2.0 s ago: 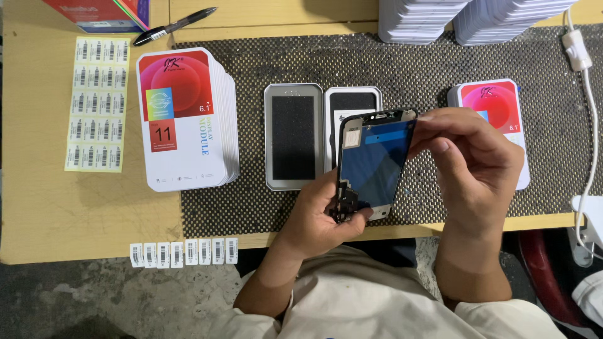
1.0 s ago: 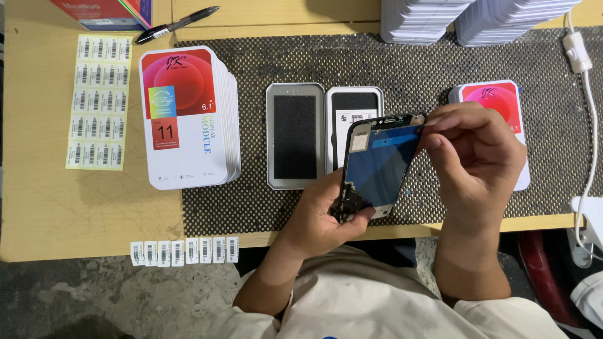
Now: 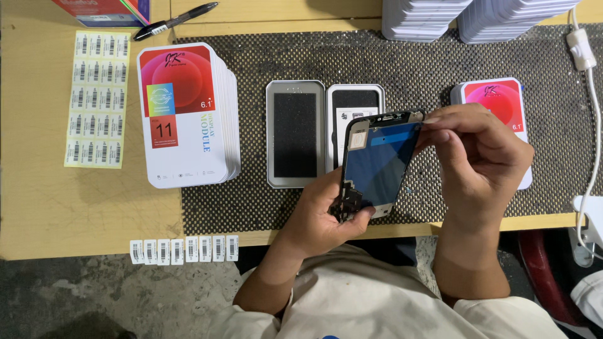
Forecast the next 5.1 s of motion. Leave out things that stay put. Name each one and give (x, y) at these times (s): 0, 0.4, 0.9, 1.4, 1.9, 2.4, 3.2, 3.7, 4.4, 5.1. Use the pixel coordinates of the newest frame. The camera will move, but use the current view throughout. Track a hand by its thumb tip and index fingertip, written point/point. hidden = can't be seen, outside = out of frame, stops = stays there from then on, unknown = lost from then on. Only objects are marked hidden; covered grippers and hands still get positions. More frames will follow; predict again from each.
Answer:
phone display module with blue backing film: (379, 164) (381, 166) (374, 162) (362, 149) (327, 170) (283, 193) (299, 194) (356, 171) (357, 160) (352, 167)
small white barcode sticker: (232, 248) (232, 248) (232, 248) (232, 248) (232, 248) (232, 248) (319, 211) (405, 174) (361, 157) (353, 159)
left hand: (370, 210)/(366, 190) (371, 212)/(370, 189) (367, 210)/(365, 175) (363, 198)/(329, 138) (335, 223)/(321, 177) (295, 245)/(271, 198) (305, 250)/(288, 207) (353, 216)/(346, 177) (360, 201)/(357, 171) (356, 216)/(332, 167)
right hand: (439, 128)/(434, 127) (441, 131)/(436, 130) (408, 148)/(414, 144) (406, 183)/(403, 182) (358, 248)/(342, 249) (287, 272)/(287, 280) (313, 251)/(292, 228) (406, 179)/(418, 162) (354, 160)/(362, 138) (413, 152)/(432, 112)

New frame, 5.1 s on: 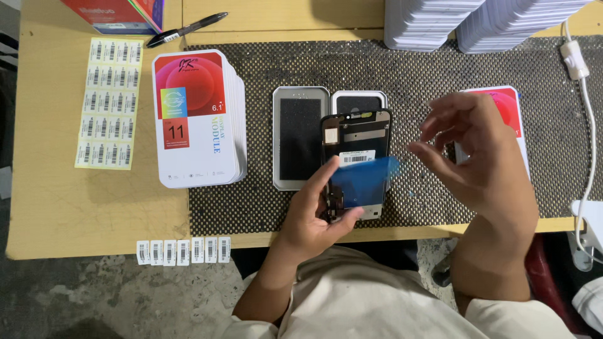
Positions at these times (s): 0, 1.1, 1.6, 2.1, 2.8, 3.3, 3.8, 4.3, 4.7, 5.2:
phone display module with blue backing film: (356, 167) (363, 170) (364, 173) (341, 147) (380, 136) (356, 136) (361, 137) (361, 140) (361, 140) hidden
red and white hinged display box: (328, 138) (328, 138) (328, 138) (328, 138) (328, 138) (328, 138) (328, 138) (328, 138) (341, 137) (360, 139)
small white barcode sticker: (357, 158) (363, 162) (363, 163) (341, 137) hidden hidden hidden hidden hidden hidden
left hand: (360, 214)/(337, 166) (362, 220)/(336, 159) (361, 221)/(330, 155) (357, 192)/(296, 140) (360, 186)/(342, 141) (341, 167)/(335, 135) (354, 166)/(343, 137) (331, 186)/(296, 141) (320, 183)/(272, 131) (359, 198)/(359, 158)
right hand: (415, 152)/(433, 113) (405, 196)/(386, 161) (404, 201)/(382, 159) (353, 230)/(359, 175) (404, 180)/(397, 150) (382, 184)/(393, 135) (369, 188)/(368, 156) (373, 186)/(365, 158) (380, 182)/(376, 147) (382, 192)/(388, 148)

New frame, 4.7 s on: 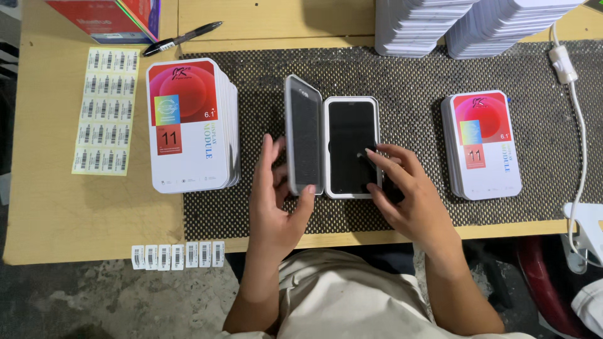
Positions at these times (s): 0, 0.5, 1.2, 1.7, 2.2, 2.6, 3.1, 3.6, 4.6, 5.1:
red and white hinged display box: (332, 144) (351, 145) (353, 147) (374, 170) (374, 167) (377, 160) (501, 131) (494, 137) (499, 149) (499, 149)
red and white hinged display box: (187, 125) (187, 125) (187, 125) (187, 125) (187, 125) (187, 125) (189, 134) (187, 135) (350, 147) (352, 148)
left hand: (311, 189)/(263, 139) (352, 203)/(350, 164) (358, 205)/(348, 168) (369, 226)/(370, 223) (333, 207)/(336, 200) (239, 174)/(199, 144) (247, 177)/(198, 158) (238, 175)/(187, 154) (372, 198)/(345, 155) (374, 197)/(346, 148)
right hand: (372, 187)/(367, 153) (374, 198)/(379, 154) (372, 204)/(372, 164) (354, 166)/(361, 123) (347, 212)/(382, 144) (367, 196)/(391, 142) (470, 160)/(511, 112) (454, 169)/(502, 118) (379, 188)/(381, 151) (383, 182)/(391, 145)

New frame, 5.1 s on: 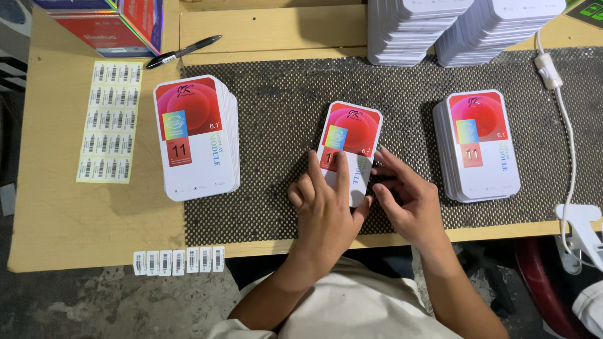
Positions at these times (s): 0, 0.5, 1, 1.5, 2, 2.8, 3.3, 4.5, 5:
red and white hinged display box: (347, 153) (347, 152) (337, 151) (325, 151) stops
phone display module with blue backing film: hidden hidden (353, 152) (353, 152) (354, 154) (401, 141) (425, 129) (360, 175) (360, 178)
left hand: (369, 201)/(340, 154) (368, 194)/(339, 152) (309, 182)/(323, 174) (315, 191)/(285, 161) (362, 207)/(351, 169) (362, 212)/(346, 166) (359, 206)/(352, 207) (358, 230)/(360, 226) (357, 233)/(359, 217)
right hand: (377, 186)/(383, 150) (378, 186)/(387, 146) (380, 182)/(390, 137) (377, 147)/(376, 124) (368, 118)/(371, 110) (425, 116)/(425, 85) (460, 103)/(469, 72) (379, 129)/(383, 126) (375, 124)/(380, 124)

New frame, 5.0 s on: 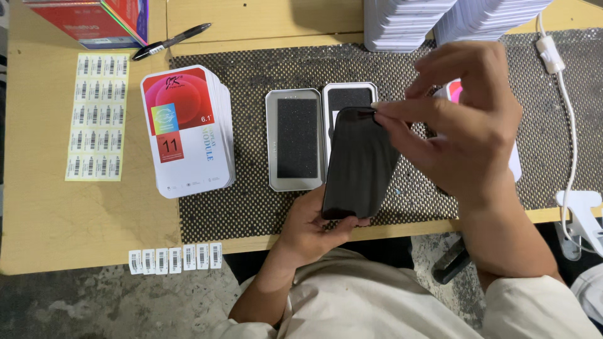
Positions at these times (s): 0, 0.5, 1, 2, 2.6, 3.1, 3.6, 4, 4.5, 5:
phone display module with blue backing film: (361, 164) (342, 119) (315, 120) (345, 128) (364, 149) (354, 141) (356, 141) (354, 139) (356, 140) (346, 133)
left hand: (359, 221)/(361, 204) (349, 198)/(348, 181) (336, 184)/(329, 164) (340, 186)/(338, 172) (348, 211)/(350, 192) (345, 205)/(343, 189) (345, 207)/(346, 185) (349, 208)/(349, 186) (347, 205)/(345, 180) (340, 195)/(326, 139)
right hand: (377, 105)/(383, 105) (312, 290)/(315, 292) (309, 307)/(302, 316) (442, 255)/(436, 226) (398, 80)/(406, 70) (364, 221)/(333, 197) (422, 140)/(411, 138) (359, 202)/(349, 173) (365, 185)/(354, 180) (342, 185)/(343, 163)

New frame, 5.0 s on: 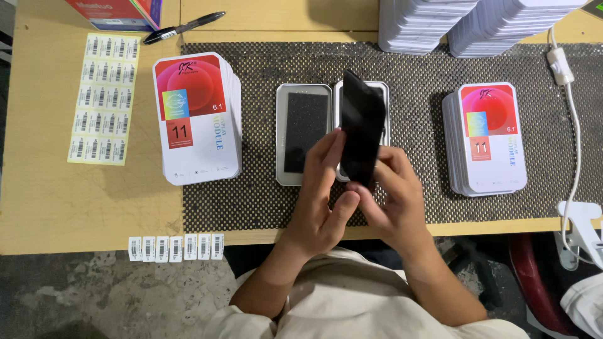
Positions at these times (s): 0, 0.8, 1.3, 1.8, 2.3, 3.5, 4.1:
phone display module with blue backing film: (362, 130) (353, 150) (372, 144) (377, 144) (376, 145) (370, 143) (369, 146)
left hand: (354, 192)/(343, 134) (337, 174)/(345, 142) (332, 176)/(311, 134) (332, 176)/(316, 139) (328, 175)/(321, 142) (343, 178)/(327, 139) (343, 176)/(325, 146)
right hand: (353, 182)/(356, 161) (361, 167)/(354, 142) (380, 163)/(378, 144) (385, 160)/(384, 146) (385, 158)/(383, 137) (358, 168)/(376, 135) (359, 168)/(377, 141)

